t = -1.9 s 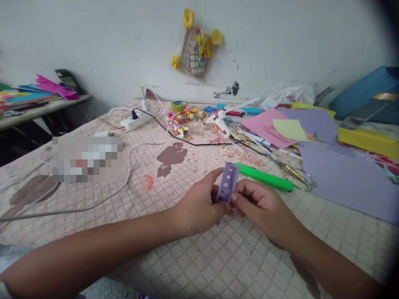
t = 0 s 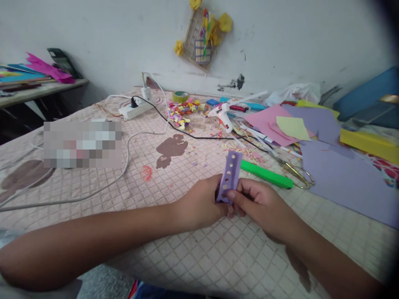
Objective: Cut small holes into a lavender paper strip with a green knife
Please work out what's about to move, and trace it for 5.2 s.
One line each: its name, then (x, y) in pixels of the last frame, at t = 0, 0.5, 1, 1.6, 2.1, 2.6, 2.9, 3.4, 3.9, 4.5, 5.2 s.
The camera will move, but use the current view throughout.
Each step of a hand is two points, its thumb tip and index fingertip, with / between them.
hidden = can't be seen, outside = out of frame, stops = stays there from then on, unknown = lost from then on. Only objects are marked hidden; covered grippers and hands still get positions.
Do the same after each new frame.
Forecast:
lavender paper strip with holes: (230, 178) (230, 178) (237, 174) (237, 176) (243, 175) (242, 177) (240, 176) (234, 176) (234, 176) (237, 180) (235, 179)
left hand: (234, 211)/(235, 199) (234, 215)/(235, 195) (230, 206)/(229, 160) (231, 198)/(234, 169) (227, 185)/(225, 188) (225, 185)/(229, 178) (224, 179)/(222, 171) (221, 171)/(220, 171) (219, 167)/(219, 172) (222, 175)/(227, 177) (223, 171)/(222, 176)
right hand: (227, 191)/(230, 204) (228, 189)/(233, 205) (236, 178)/(237, 190) (257, 177)/(254, 180) (261, 181)/(262, 187) (258, 183)/(259, 177) (259, 181)/(263, 169) (258, 174)/(252, 174) (252, 173)/(248, 176) (254, 179)/(252, 180) (252, 177)/(248, 177)

